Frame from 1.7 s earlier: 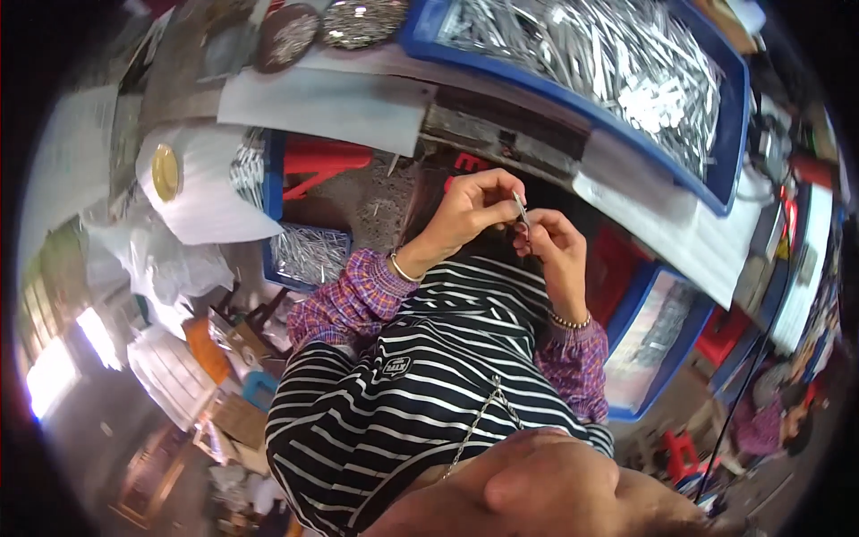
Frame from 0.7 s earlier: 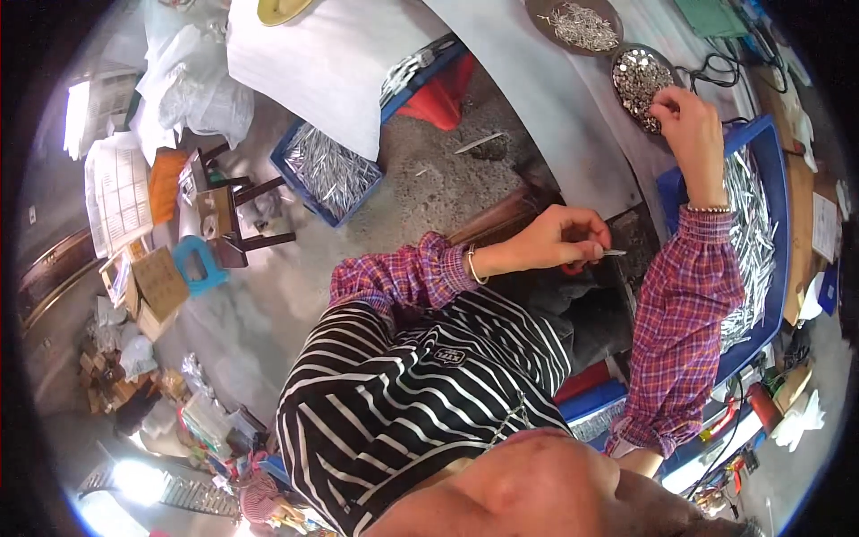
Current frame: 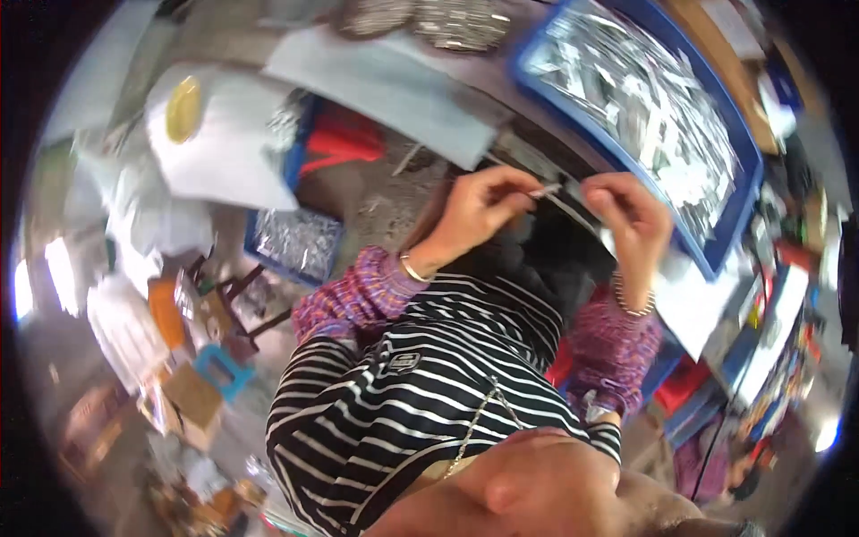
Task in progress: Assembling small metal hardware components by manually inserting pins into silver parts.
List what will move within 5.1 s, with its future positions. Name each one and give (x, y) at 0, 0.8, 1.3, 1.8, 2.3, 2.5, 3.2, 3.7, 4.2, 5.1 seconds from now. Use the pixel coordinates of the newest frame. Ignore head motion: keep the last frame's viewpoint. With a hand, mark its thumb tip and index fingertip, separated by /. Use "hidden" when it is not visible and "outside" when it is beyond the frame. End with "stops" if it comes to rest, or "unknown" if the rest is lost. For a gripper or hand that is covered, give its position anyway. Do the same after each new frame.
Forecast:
slim silver metal part: (542, 191) (571, 233) (567, 235) (563, 231) (567, 236) (570, 241) (568, 232) (565, 232) (565, 235) (575, 239)
left hand: (526, 200)/(534, 190) (555, 237)/(563, 231) (553, 240)/(563, 235) (546, 232)/(558, 228) (552, 240)/(563, 234) stops
right hand: (589, 189)/(589, 183) (564, 242)/(562, 239) (562, 243)/(561, 238) (565, 239)/(558, 233) (559, 243)/(559, 239) (563, 248)/(562, 245) (568, 240)/(560, 235) (565, 241)/(562, 234) (568, 242)/(556, 238) (589, 244)/(586, 235)

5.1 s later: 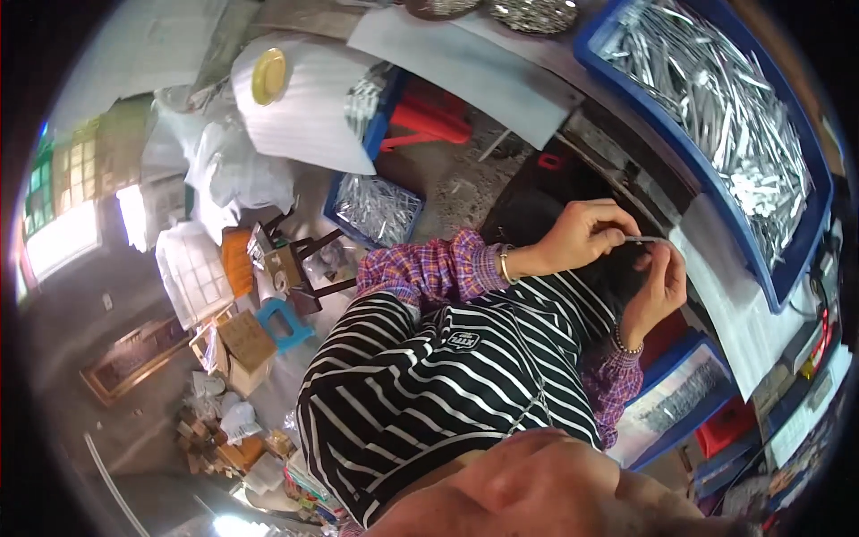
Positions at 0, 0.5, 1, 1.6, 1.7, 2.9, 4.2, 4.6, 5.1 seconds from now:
slim silver metal part: (644, 239) (638, 242) (636, 237) (618, 214) (618, 214) (477, 66) (607, 215) (616, 227) (612, 229)
left hand: (619, 236)/(631, 233) (619, 239)/(631, 239) (619, 236)/(628, 234) (602, 218)/(610, 211) (602, 218)/(610, 211) (473, 64)/(480, 60) (591, 204)/(599, 202) (592, 217)/(605, 214) (596, 211)/(602, 214)
right hand: (657, 247)/(656, 238) (643, 246)/(652, 238) (644, 253)/(640, 239) (609, 262)/(611, 254) (609, 264)/(611, 256) (622, 215)/(609, 255) (619, 231)/(605, 238) (602, 228)/(600, 219) (612, 236)/(605, 228)

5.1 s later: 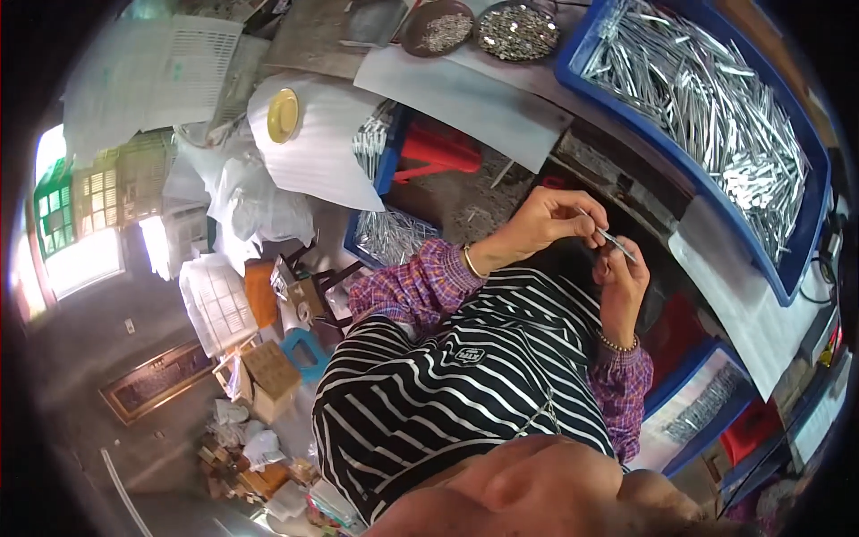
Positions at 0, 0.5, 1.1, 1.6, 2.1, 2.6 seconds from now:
slim silver metal part: (613, 242) (607, 229) (599, 213) (625, 248) (638, 254) (640, 258)
left hand: (594, 226)/(601, 228) (293, 18)/(306, 15) (587, 162)/(596, 176) (608, 249)/(621, 240) (614, 257)/(629, 248) (614, 257)/(628, 251)
right hand: (615, 249)/(608, 242) (577, 255)/(572, 248) (599, 255)/(598, 232) (634, 259)/(627, 250) (634, 261)/(635, 255) (632, 263)/(634, 258)

